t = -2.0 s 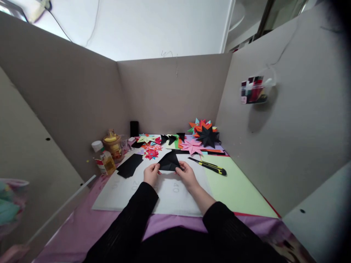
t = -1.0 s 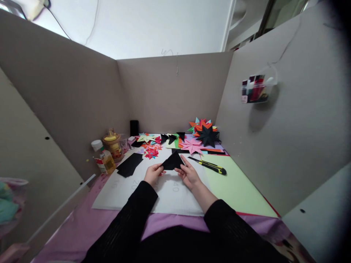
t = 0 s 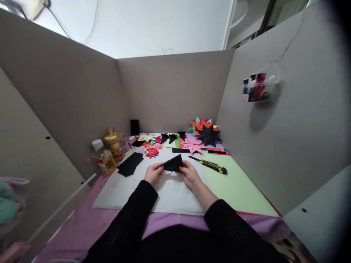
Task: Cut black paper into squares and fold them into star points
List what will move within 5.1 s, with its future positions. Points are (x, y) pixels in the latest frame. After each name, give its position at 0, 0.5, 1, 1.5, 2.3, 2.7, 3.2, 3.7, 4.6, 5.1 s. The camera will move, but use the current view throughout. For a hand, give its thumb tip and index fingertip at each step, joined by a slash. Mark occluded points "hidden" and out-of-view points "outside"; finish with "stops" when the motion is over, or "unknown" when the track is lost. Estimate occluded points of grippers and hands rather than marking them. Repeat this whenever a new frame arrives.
folded black paper star point: (173, 164) (170, 166) (167, 170) (167, 171) (170, 173) (171, 174) (170, 169) (168, 167) (171, 174) (175, 178)
right hand: (179, 167)/(181, 164) (174, 170)/(174, 165) (175, 172)/(173, 166) (175, 171)/(174, 170) (175, 172)/(177, 169) (174, 172)/(176, 172) (174, 169)/(179, 175) (172, 172)/(178, 178) (173, 172)/(177, 177) (174, 168)/(174, 171)

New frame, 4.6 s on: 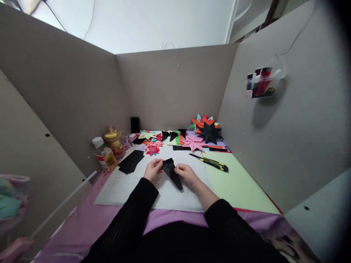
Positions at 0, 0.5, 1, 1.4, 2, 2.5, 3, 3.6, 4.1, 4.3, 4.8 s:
folded black paper star point: (171, 171) (176, 175) (172, 170) (170, 175) (170, 175) (169, 177) (171, 180) stops
left hand: (165, 162)/(164, 162) (169, 168)/(168, 165) (167, 164)/(167, 162) (166, 169)/(168, 167) (164, 172)/(169, 169) (162, 170)/(166, 169) (167, 173)/(168, 169) (163, 172)/(167, 170) (163, 173)/(167, 171) (164, 174)/(167, 171) (165, 175)/(168, 170)
right hand: (173, 170)/(177, 174) (175, 165)/(175, 169) (174, 168)/(176, 171) (173, 170)/(172, 172) (174, 168)/(169, 170) (174, 169)/(169, 170) (172, 171)/(169, 171) (174, 171)/(171, 171) stops

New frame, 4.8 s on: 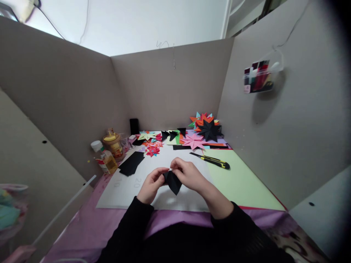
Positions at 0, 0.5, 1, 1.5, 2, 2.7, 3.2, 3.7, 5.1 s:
folded black paper star point: (173, 182) (171, 172) (175, 183) (180, 177) (176, 177) (169, 175) (168, 181) (168, 177) (157, 171)
left hand: (165, 176)/(168, 170) (165, 174)/(164, 164) (166, 180)/(174, 169) (173, 186)/(176, 174) (172, 184)/(171, 169) (165, 179)/(166, 173) (163, 177)/(164, 176) (166, 173)/(161, 169) (156, 166)/(148, 164)
right hand: (176, 170)/(171, 170) (174, 177)/(164, 168) (177, 182)/(173, 182) (178, 179)/(178, 178) (176, 180)/(174, 177) (173, 182)/(169, 180) (171, 177)/(170, 175) (175, 174)/(175, 178) (172, 184)/(172, 190)

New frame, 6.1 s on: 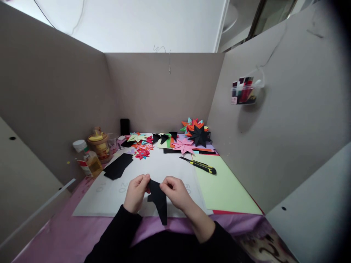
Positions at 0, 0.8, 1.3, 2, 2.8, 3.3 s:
folded black paper star point: (159, 199) (162, 197) (161, 199) (158, 187) (161, 170) (175, 143)
left hand: (151, 175)/(150, 187) (164, 187)/(159, 195) (163, 190)/(158, 196) (156, 177)/(155, 186) (158, 167)/(157, 170) (162, 158)/(162, 162)
right hand: (162, 185)/(165, 192) (163, 181)/(164, 185) (160, 177)/(162, 182) (161, 181)/(167, 188) (172, 177)/(171, 173) (177, 140)/(177, 139)

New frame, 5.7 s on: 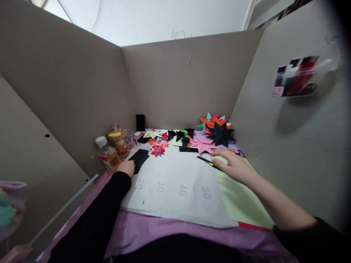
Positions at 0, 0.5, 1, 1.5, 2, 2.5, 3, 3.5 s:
yellow and black utility knife: (209, 163) (209, 163) (209, 163) (209, 163) (209, 163) (223, 168) (228, 177) (220, 172)
light green and red paper sheets: (244, 201) (244, 201) (244, 201) (249, 187) (249, 181) (237, 189) stops
left hand: (136, 167)/(134, 164) (140, 166)/(134, 162) (160, 171)/(156, 162) (238, 199)/(237, 195) (233, 191)/(228, 187) (230, 189)/(226, 186) (181, 145)/(181, 146) (182, 148)/(181, 145)
right hand: (214, 158)/(213, 153) (216, 167)/(213, 163) (246, 229)/(230, 198) (263, 192)/(258, 186) (264, 193)/(257, 185) (234, 182)/(228, 170) (242, 185)/(232, 176) (230, 178)/(223, 171)

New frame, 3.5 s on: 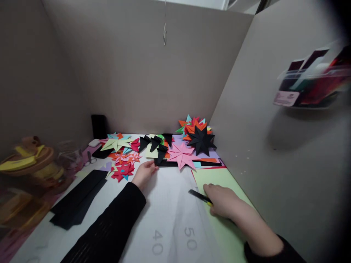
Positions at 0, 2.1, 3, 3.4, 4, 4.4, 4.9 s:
yellow and black utility knife: (205, 199) hidden hidden hidden hidden hidden (254, 218)
stack of multicolored paper: (184, 156) (184, 153) (184, 150) stops
left hand: (158, 166)/(156, 161) (157, 165)/(156, 166) (167, 162)/(171, 160) (174, 157)/(173, 151) (168, 152)/(169, 153) (171, 158)/(172, 158) (174, 156)/(173, 152)
right hand: (217, 209)/(207, 196) (192, 164)/(184, 156) (188, 160)/(180, 155) unknown

